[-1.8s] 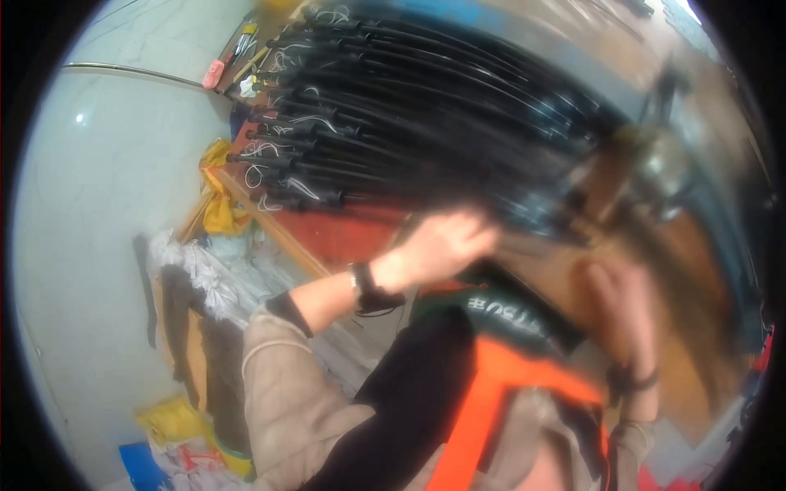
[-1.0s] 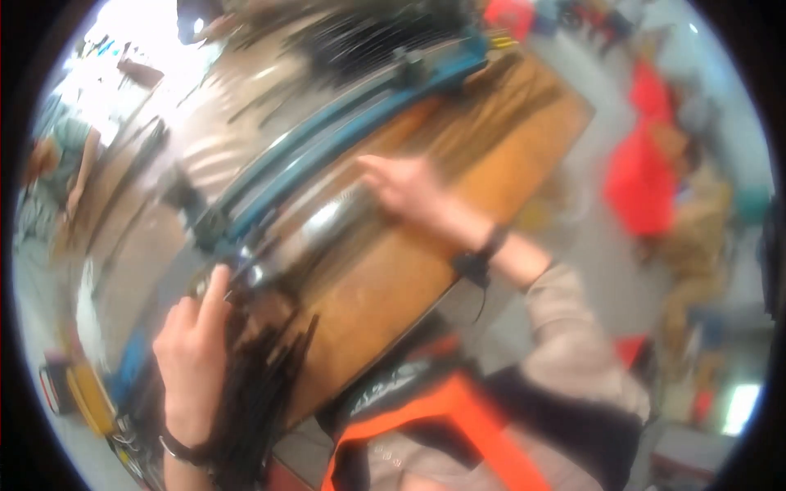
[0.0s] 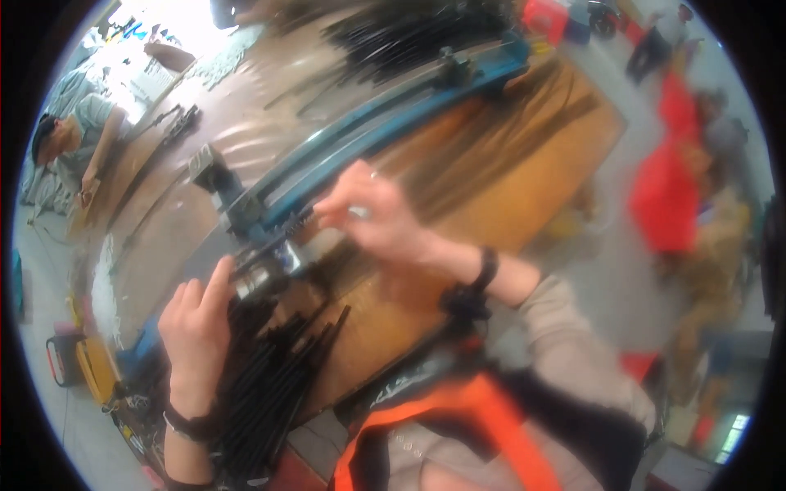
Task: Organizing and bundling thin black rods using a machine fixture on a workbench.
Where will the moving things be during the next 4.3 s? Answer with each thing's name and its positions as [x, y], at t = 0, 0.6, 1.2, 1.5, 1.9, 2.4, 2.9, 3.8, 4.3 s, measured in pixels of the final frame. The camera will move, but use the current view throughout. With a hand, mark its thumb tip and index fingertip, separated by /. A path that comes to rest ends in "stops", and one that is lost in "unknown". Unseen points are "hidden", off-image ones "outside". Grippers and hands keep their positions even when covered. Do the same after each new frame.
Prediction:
black rod with handle: [196, 291] [218, 341] [132, 340] [103, 334] [137, 360] [140, 349] [183, 292] [184, 280] [190, 268]
long thin coil spring: [356, 196] [336, 261] [356, 176] [252, 112] [148, 139] [198, 182] hidden hidden hidden
left hand: [222, 288]/[229, 256] [237, 335]/[241, 314] [129, 340]/[114, 314] [97, 337]/[84, 314] [133, 358]/[121, 342] [136, 350]/[125, 329] [215, 240]/[212, 237] [218, 233]/[219, 236] [209, 233]/[210, 239]
right hand: [325, 221]/[315, 204] [316, 274]/[318, 265] [362, 169]/[357, 154] [250, 185]/[247, 180] [203, 214]/[201, 208] [291, 160]/[289, 161] [419, 85]/[417, 81] [352, 194]/[342, 183] [324, 216]/[317, 207]

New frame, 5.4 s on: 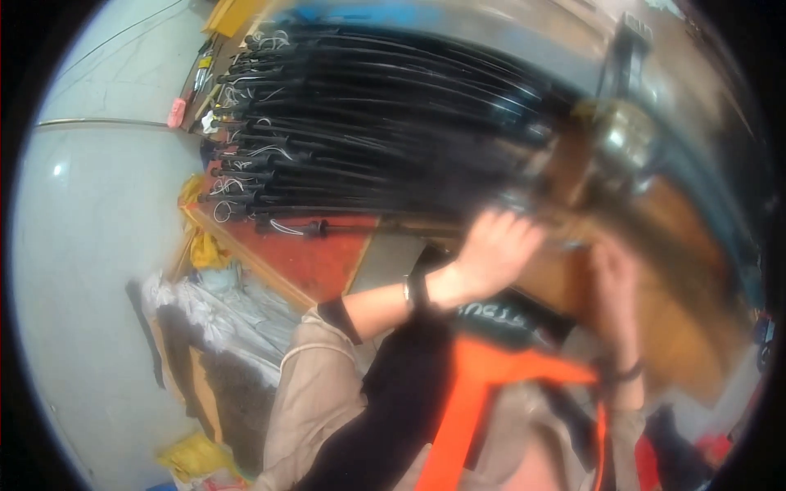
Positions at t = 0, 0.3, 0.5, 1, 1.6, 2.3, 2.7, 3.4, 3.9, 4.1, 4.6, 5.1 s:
black rod with handle: [424, 232] [442, 252] [530, 205] [664, 100] [597, 71] outside outside [459, 14] [491, 24] [489, 26] [508, 25] [517, 27]
long thin coil spring: hidden hidden hidden [695, 225] [689, 222] hidden hidden [657, 117] hidden hidden hidden hidden
left hand: [527, 246]/[535, 239] [534, 260]/[555, 247] [549, 233]/[581, 227] [656, 130]/[692, 142] [633, 138]/[663, 146] outside outside [535, 41]/[536, 36] [602, 67]/[585, 59] [599, 65]/[584, 59] [582, 60]/[573, 58] [589, 65]/[579, 62]
right hand: [592, 251]/[589, 234] [601, 263]/[606, 240] [598, 259]/[619, 234] [696, 232]/[708, 224] [678, 214]/[696, 196] [676, 123]/[674, 120] [620, 47]/[622, 44] [730, 213]/[732, 210] [733, 220]/[734, 218] [734, 222]/[735, 219] [687, 211]/[697, 194] [653, 193]/[659, 177]

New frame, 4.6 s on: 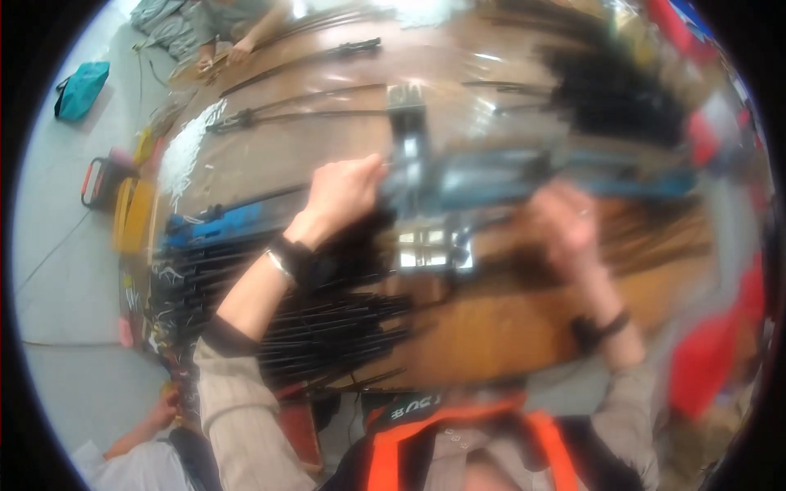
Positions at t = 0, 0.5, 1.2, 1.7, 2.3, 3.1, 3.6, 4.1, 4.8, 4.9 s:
black rod with handle: [307, 190] [312, 191] hidden hidden hidden [307, 114] stops
black rod with handle: hidden hidden hidden [271, 304] [340, 339] [452, 171] [373, 194] [339, 235] [335, 243] [369, 253]
long thin coil spring: hidden hidden hidden hidden hidden [599, 217] [578, 231] [548, 232] [560, 263] [540, 274]
left hand: [379, 171]/[371, 175] [384, 172]/[375, 177] [316, 257]/[312, 245] [327, 292]/[326, 284] [409, 331]/[424, 310] [493, 201]/[535, 191] [396, 210]/[438, 189] [373, 247]/[407, 223] [354, 257]/[393, 227] [382, 265]/[422, 242]
right hand: [545, 216]/[542, 197] [503, 232]/[499, 215] [491, 300]/[479, 288] [471, 300]/[472, 296] [470, 319]/[459, 298] [597, 211]/[609, 194] [575, 231]/[577, 220] [550, 235]/[551, 218] [530, 266]/[542, 251] [520, 270]/[530, 252]

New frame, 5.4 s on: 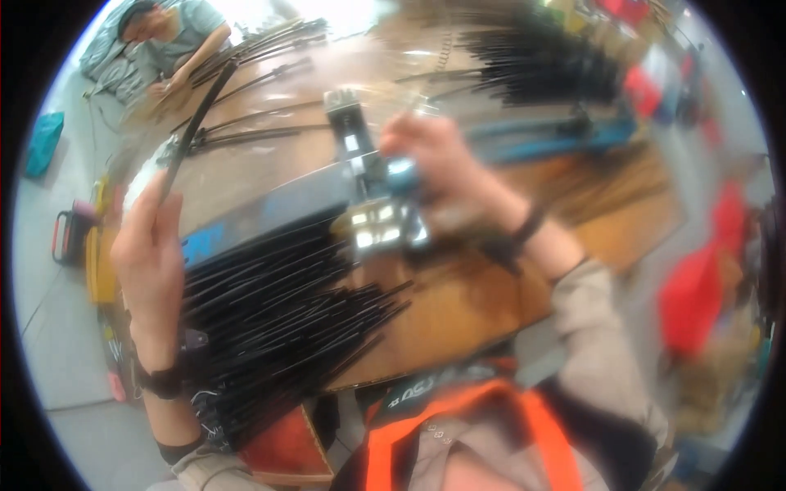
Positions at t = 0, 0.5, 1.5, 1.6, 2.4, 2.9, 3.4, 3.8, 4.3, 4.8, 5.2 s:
black rod with handle: [160, 203] [169, 249] [267, 205] [266, 205] [262, 205] [261, 195] [247, 138] [247, 138] hidden hidden hidden
black rod with handle: hidden hidden hidden hidden hidden hidden hidden [232, 262] [242, 280] [305, 311] [354, 182]
long thin coil spring: [442, 55] [245, 78] hidden hidden hidden hidden hidden hidden hidden hidden hidden
left hand: [167, 207]/[162, 179] [171, 246]/[165, 229] [336, 168]/[326, 171] [336, 168]/[325, 171] [325, 170]/[318, 176] [327, 165]/[319, 169] [283, 249]/[277, 243] [282, 247]/[270, 241] [319, 274]/[307, 269] [382, 296]/[379, 284] [401, 186]/[424, 165]
right hand: [382, 144]/[382, 137] [314, 162]/[316, 157] [544, 119]/[543, 117] [544, 120]/[543, 117] [471, 200]/[465, 182] [451, 217]/[451, 204] [437, 290]/[431, 280] [428, 288]/[423, 282] [425, 274]/[422, 272] [422, 283]/[422, 260] [523, 184]/[531, 158]

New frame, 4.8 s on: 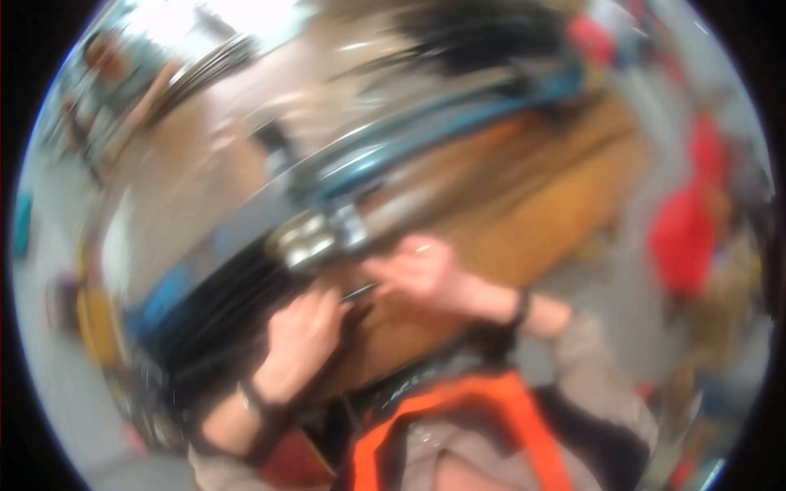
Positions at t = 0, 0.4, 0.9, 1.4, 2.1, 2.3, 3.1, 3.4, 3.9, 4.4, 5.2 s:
black rod with handle: [270, 338] [310, 192] [377, 157] [274, 263] [293, 316] [318, 294] [276, 312] [279, 289] [165, 267] [121, 319] [141, 298]
long thin coil spring: hidden hidden [490, 157] [466, 209] [520, 227] hidden hidden hidden hidden hidden hidden
long thin coil spring: hidden hidden hidden hidden hidden hidden [432, 255] [450, 234] [442, 150] [287, 75] [257, 126]
left hand: [342, 307]/[336, 296] [328, 195]/[346, 168] [372, 174]/[391, 153] [297, 255]/[314, 227] [322, 318]/[335, 295] [326, 306]/[342, 279] [297, 299]/[325, 265] [281, 285]/[312, 251] [185, 257]/[188, 231] [131, 304]/[122, 290] [153, 284]/[148, 272]
right hand: [380, 286]/[373, 264] [468, 160]/[471, 130] [498, 141]/[502, 117] [477, 197]/[467, 185] [576, 232]/[571, 233] [598, 288]/[598, 288] [408, 256]/[411, 243] [416, 241]/[415, 220] [442, 164]/[438, 150] [263, 160]/[262, 157] [348, 134]/[349, 132]

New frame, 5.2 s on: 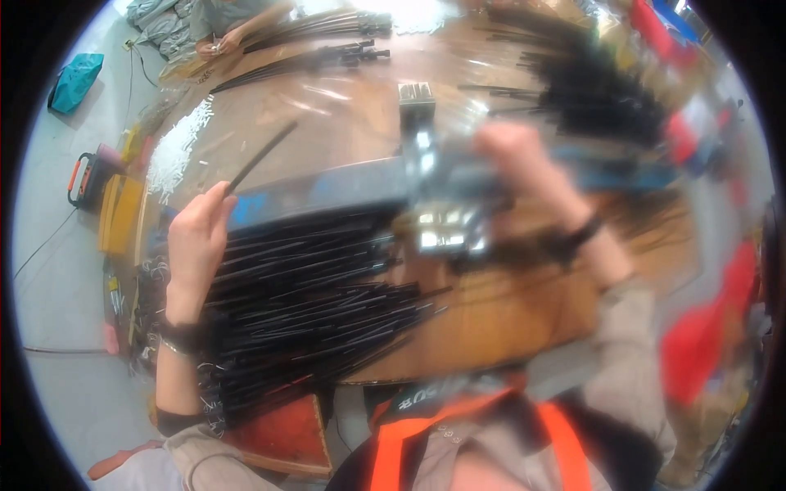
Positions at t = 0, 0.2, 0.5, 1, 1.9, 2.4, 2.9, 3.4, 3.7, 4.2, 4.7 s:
black rod with handle: [217, 204] [275, 193] [299, 182] [315, 178] [289, 188] [297, 171] [276, 95] stops
black rod with handle: hidden hidden hidden hidden hidden hidden [267, 236] [276, 258] [320, 288] [347, 293] [437, 178]
left hand: [230, 196]/[227, 181] [317, 183]/[319, 173] [380, 166]/[367, 166] [395, 156]/[386, 158] [377, 162]/[369, 168] [375, 151]/[369, 152] [318, 237]/[312, 234] [368, 266]/[373, 242] [422, 295]/[427, 272] [428, 291]/[433, 273] [469, 194]/[499, 183]
right hand: [481, 144]/[482, 143] [579, 145]/[578, 142] [589, 153]/[589, 152] [588, 149]/[588, 146] [522, 218]/[523, 201] [500, 237]/[499, 223] [476, 295]/[465, 284] [461, 288]/[452, 276] [465, 285]/[460, 280] [488, 287]/[488, 269] [555, 212]/[569, 186]

